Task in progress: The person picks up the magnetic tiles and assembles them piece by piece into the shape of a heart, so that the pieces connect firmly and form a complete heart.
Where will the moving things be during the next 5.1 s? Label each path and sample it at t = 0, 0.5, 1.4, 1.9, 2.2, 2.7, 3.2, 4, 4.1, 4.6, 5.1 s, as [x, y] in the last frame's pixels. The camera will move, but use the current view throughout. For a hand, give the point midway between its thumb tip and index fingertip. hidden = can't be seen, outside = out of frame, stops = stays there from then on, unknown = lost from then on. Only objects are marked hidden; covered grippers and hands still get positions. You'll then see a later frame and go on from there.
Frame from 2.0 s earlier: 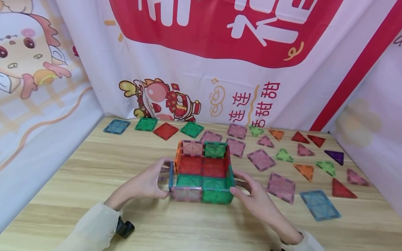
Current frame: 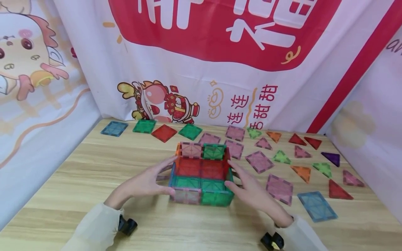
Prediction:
green square magnetic tile: [144, 126] [144, 126] [150, 126] [145, 138] [139, 147] [180, 142] [218, 155] stops
left hand: [174, 170] [155, 136] [149, 128] [144, 138] [139, 145] [181, 139] [215, 153] [218, 154] [217, 154] [167, 133] [161, 136]

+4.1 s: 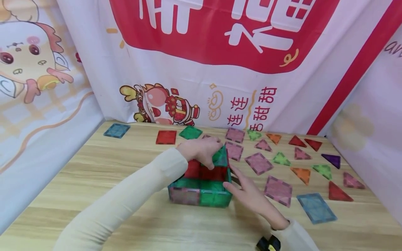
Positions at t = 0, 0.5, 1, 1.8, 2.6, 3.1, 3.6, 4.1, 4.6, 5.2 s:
red square magnetic tile: [166, 137] [166, 137] [162, 141] [189, 153] stops
blue square magnetic tile: [117, 130] [117, 130] [117, 130] [117, 130] [117, 130] [123, 127] [122, 129] [134, 132] [172, 140] [216, 175]
left hand: [217, 155] [168, 135] [162, 137] [191, 153] [174, 140] [124, 128] [117, 132] [130, 133] [170, 140] [213, 170]

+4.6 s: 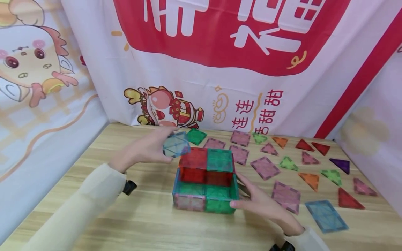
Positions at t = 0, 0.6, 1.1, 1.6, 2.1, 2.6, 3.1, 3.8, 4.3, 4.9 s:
blue square magnetic tile: [177, 144] [222, 181] stops
green square magnetic tile: [196, 137] [196, 137] [196, 137] [196, 137] [196, 136] [192, 138] [173, 145] [186, 167] [192, 183] [190, 182]
left hand: [175, 145] [218, 176] [220, 181] [188, 137] [190, 134] [190, 138] [171, 146] [184, 167] [191, 183] [187, 179]

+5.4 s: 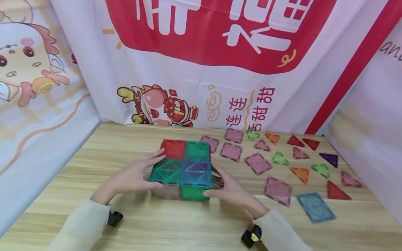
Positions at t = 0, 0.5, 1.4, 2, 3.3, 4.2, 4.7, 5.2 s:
multicolored magnetic tile box: [182, 171] [155, 157] [141, 144] stops
green square magnetic tile: [197, 151] [172, 138] [158, 129] stops
red square magnetic tile: [173, 149] [148, 137] [136, 127] stops
blue square magnetic tile: [196, 172] [169, 157] [151, 144] stops
green square magnetic tile: [167, 172] [140, 156] [125, 143] stops
orange triangle magnetic tile: [301, 174] [301, 174] [301, 174] [301, 174] [300, 173] [265, 166] [208, 175] [202, 179]
left hand: [163, 169] [134, 156] [119, 144] [119, 148] stops
right hand: [203, 174] [174, 159] [158, 149] [188, 156] [295, 173] [260, 164] [205, 172] [198, 177]

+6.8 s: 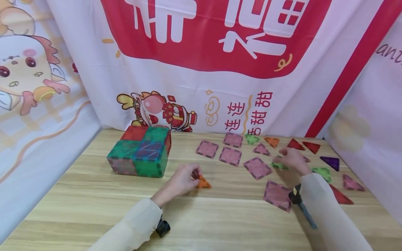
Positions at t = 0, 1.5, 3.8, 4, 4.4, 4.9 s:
light green triangle magnetic tile: [279, 165] [213, 178] stops
red triangle magnetic tile: [340, 197] [340, 197] [326, 183] [304, 178] [253, 179] [223, 185]
right hand: [272, 157] [215, 177] [320, 180] [301, 176] [252, 179] [223, 185]

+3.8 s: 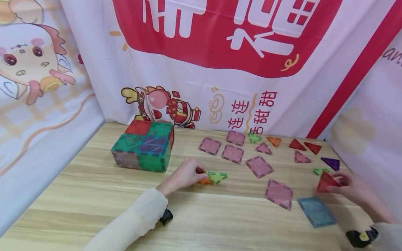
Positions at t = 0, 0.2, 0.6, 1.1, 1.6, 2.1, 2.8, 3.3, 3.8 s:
orange triangle magnetic tile: [205, 181] [205, 181] [206, 180] [205, 180] [199, 178] [194, 171] [199, 168] stops
light green triangle magnetic tile: [217, 177] [217, 177] [217, 177] [216, 177] [210, 174] [203, 165] [206, 163] stops
red triangle magnetic tile: [327, 183] [306, 177] [256, 176] [228, 180] [222, 178] [214, 165] [218, 162] stops
left hand: [205, 177] [205, 177] [206, 177] [205, 177] [197, 175] [191, 169] [196, 165] stops
right hand: [321, 180] [303, 175] [255, 176] [225, 181] [226, 180] [246, 174] [282, 163] [300, 162] [299, 156]

